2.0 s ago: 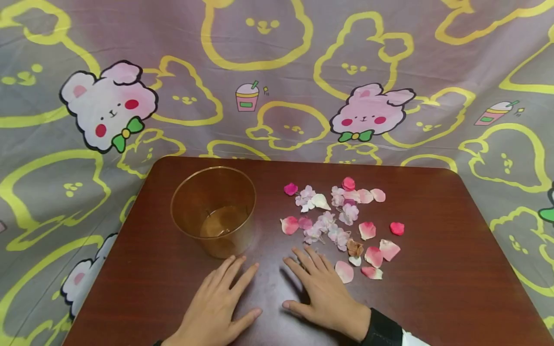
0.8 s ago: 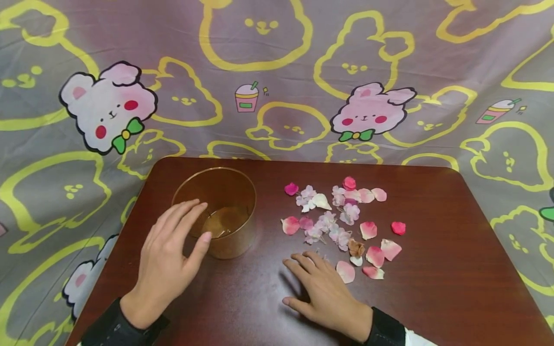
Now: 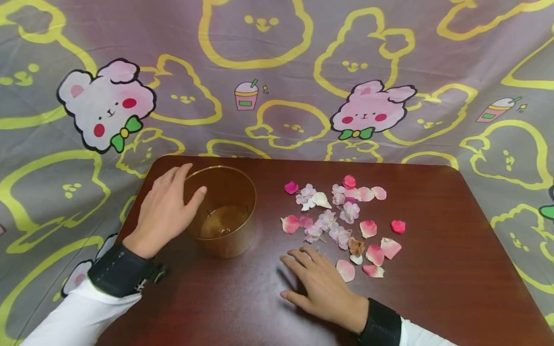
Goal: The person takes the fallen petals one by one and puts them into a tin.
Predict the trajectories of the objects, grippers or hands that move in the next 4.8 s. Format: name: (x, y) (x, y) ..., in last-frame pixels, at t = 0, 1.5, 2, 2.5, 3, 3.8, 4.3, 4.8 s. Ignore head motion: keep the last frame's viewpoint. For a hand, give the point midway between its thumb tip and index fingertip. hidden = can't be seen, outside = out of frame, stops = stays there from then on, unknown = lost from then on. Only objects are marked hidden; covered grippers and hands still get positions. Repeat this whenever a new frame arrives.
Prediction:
pink and cream rose petal: (390, 248) (390, 248) (390, 248) (390, 248) (390, 248) (390, 248) (384, 238) (363, 228)
right hand: (269, 272) (287, 258) (319, 240) (353, 230) (369, 240) (375, 242) (372, 233) (353, 226)

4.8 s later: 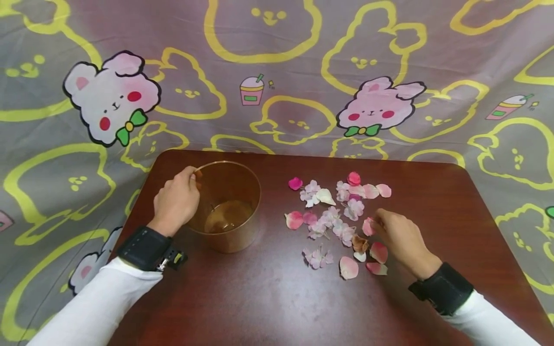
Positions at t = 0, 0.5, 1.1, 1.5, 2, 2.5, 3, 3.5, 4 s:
pink and cream rose petal: (368, 227) (336, 226) (312, 217) (296, 213) (270, 207) (246, 210) (237, 214) (240, 220) (243, 226)
right hand: (357, 224) (326, 222) (301, 214) (286, 208) (261, 204) (239, 204) (224, 209) (220, 209) (225, 207)

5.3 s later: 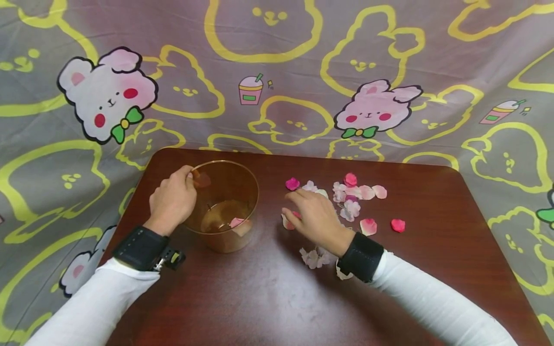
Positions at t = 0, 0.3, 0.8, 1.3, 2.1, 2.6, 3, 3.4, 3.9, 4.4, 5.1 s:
pale pink rose petal: (379, 192) (379, 192) (379, 192) (379, 192) (379, 192) (379, 192) (379, 192) (379, 192) (379, 193) (378, 190) (367, 188)
right hand: (272, 203) (283, 204) (298, 201) (313, 195) (343, 186) (363, 185) (365, 191) (365, 194) (364, 194) (364, 191) (353, 187)

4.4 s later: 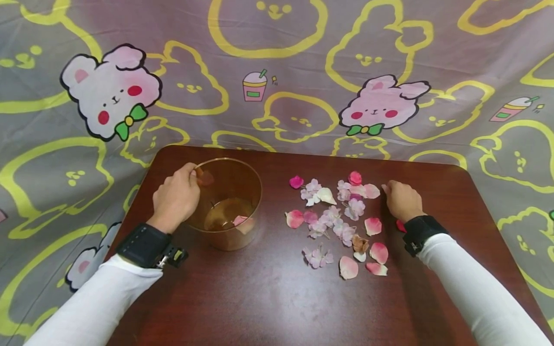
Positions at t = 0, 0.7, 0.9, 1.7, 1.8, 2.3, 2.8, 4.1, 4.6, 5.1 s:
pale pink rose petal: (384, 188) (373, 186) (364, 185) hidden hidden hidden (319, 194) (260, 199) (245, 198) (237, 206)
right hand: (369, 190) (358, 185) (350, 187) (335, 196) (334, 196) (319, 197) (305, 203) (255, 206) (242, 205) (235, 210)

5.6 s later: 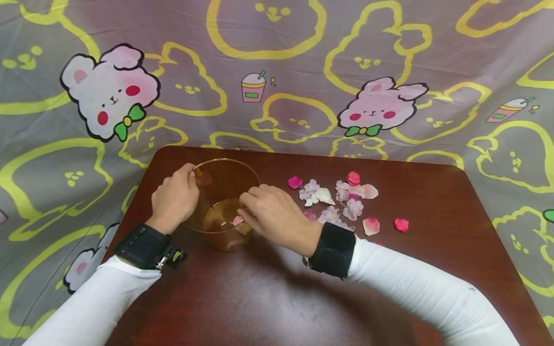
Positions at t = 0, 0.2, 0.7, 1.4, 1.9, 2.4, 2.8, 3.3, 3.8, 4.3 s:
right hand: (234, 208) (235, 206) (252, 196) (266, 197) (272, 203) (275, 209) (275, 217) (277, 221) (279, 222) (273, 216)

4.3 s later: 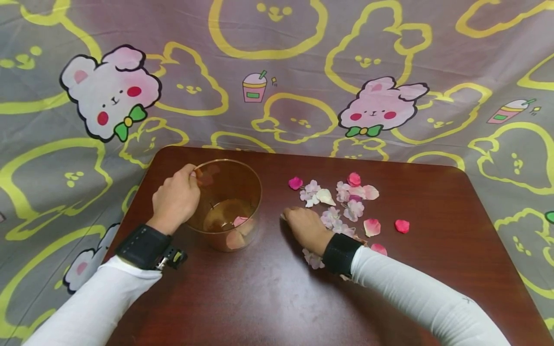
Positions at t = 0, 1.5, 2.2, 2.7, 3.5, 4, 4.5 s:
deep pink rose petal with cream tip: (283, 216) (275, 189) (265, 187) (250, 189) (235, 200) (240, 217) (241, 213)
right hand: (274, 217) (266, 194) (254, 193) (243, 194) (231, 202) (228, 205) (230, 206)

